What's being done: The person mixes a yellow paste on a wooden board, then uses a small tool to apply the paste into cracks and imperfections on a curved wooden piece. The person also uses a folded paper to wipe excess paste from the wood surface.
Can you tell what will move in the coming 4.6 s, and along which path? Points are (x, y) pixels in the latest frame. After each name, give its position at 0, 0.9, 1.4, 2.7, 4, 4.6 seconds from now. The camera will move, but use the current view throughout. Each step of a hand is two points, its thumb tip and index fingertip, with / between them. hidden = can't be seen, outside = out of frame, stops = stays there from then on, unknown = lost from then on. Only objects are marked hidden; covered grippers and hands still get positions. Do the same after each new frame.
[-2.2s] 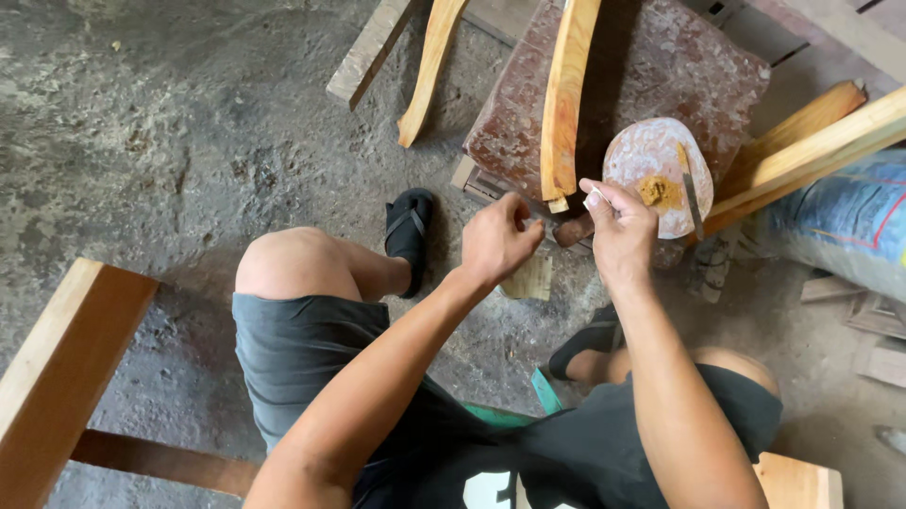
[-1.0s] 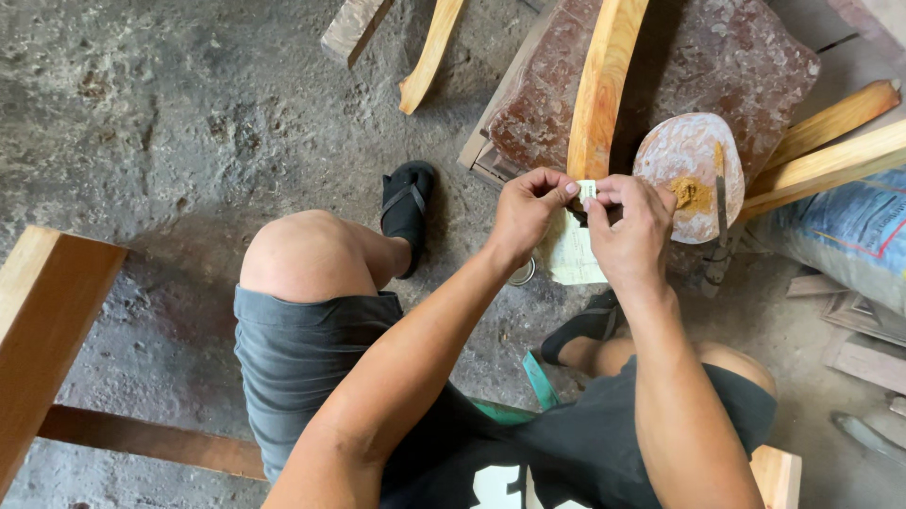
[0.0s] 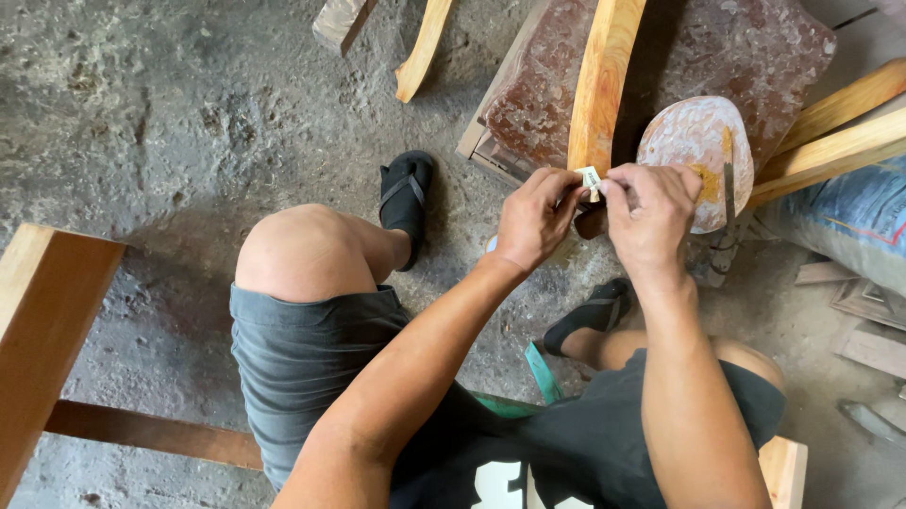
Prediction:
short curved wooden piece: (603, 65) (603, 65) (603, 65) (603, 65) (615, 32) (895, 89)
left hand: (583, 190)/(576, 178) (586, 196)/(581, 180) (586, 197)/(582, 179) (596, 199)/(591, 178) (573, 191)/(569, 141) (731, 163)/(758, 116)
right hand: (606, 179)/(613, 174) (614, 206)/(612, 183) (600, 194)/(602, 190) (621, 169)/(625, 156) (605, 113)/(629, 106) (802, 211)/(856, 196)

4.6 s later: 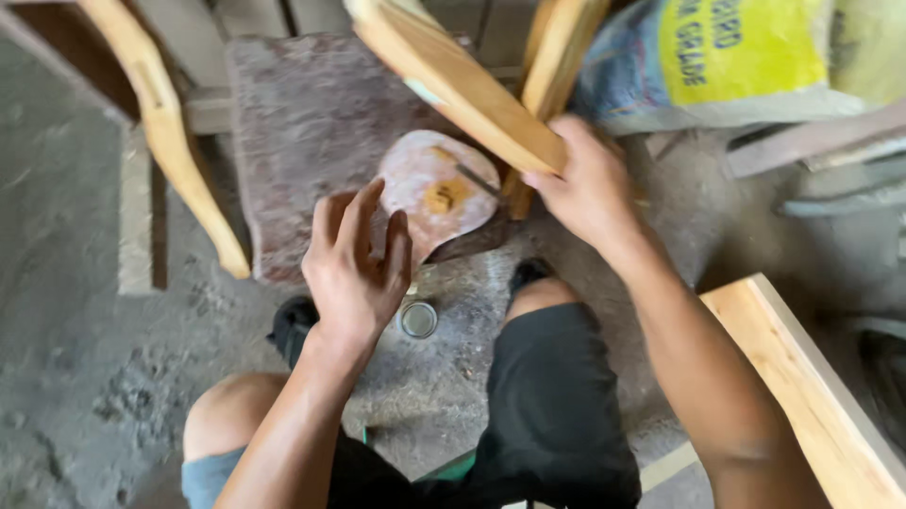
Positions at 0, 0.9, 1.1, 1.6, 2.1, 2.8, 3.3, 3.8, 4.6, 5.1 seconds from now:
short curved wooden piece: (464, 88) (592, 267) (600, 254) (587, 259) stops
long curved wooden leg with slot: (159, 106) (159, 106) (159, 106) (159, 106) (159, 106) (136, 88) (18, 123) (303, 266) (338, 256) (337, 243)
thin metal putty blade: (470, 174) (470, 174) (470, 174) (470, 174) (470, 174) (470, 174) (479, 130) (409, 217) (349, 271) (330, 275)
left hand: (398, 218)/(378, 184) (513, 275)/(509, 246) (514, 307)/(505, 283) (459, 291)/(465, 281) (207, 176)/(168, 156) (169, 92)/(128, 83) (139, 168)/(48, 93) (353, 261)/(305, 238) (379, 262)/(329, 235) (382, 262)/(336, 238)
right hand: (528, 172)/(548, 138) (586, 275)/(590, 268) (606, 234)/(611, 249) (578, 204)/(568, 162) (434, 308)/(436, 303) (496, 187)/(499, 162) (485, 148)/(489, 134) (372, 220)/(382, 203) (291, 231)/(262, 224) (285, 233)/(258, 229)

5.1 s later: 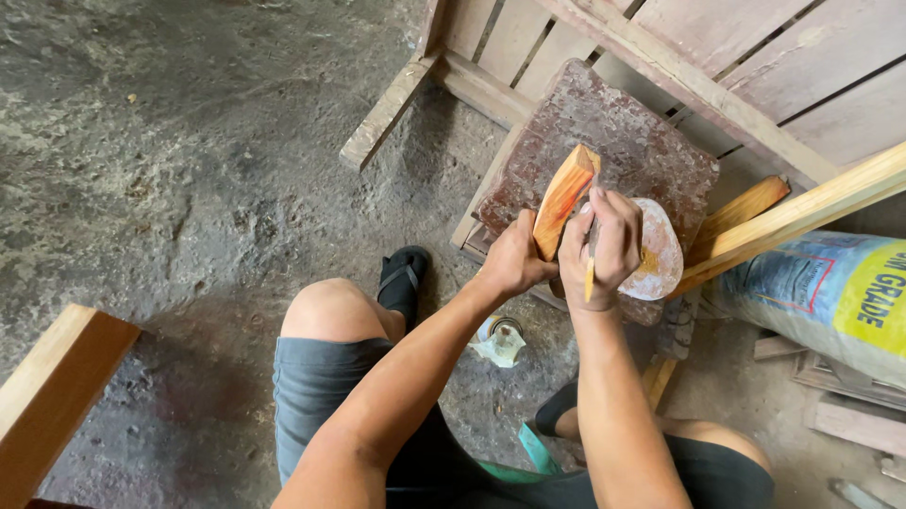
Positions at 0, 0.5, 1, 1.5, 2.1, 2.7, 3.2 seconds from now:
thin metal putty blade: (592, 247) (592, 260) (574, 262) (616, 262) (605, 259) stops
right hand: (595, 203)/(598, 190) (590, 224)/(595, 212) (573, 228)/(573, 217) (604, 217)/(609, 200) (595, 214)/(599, 199) (599, 211)/(606, 201) (603, 215)/(608, 207)

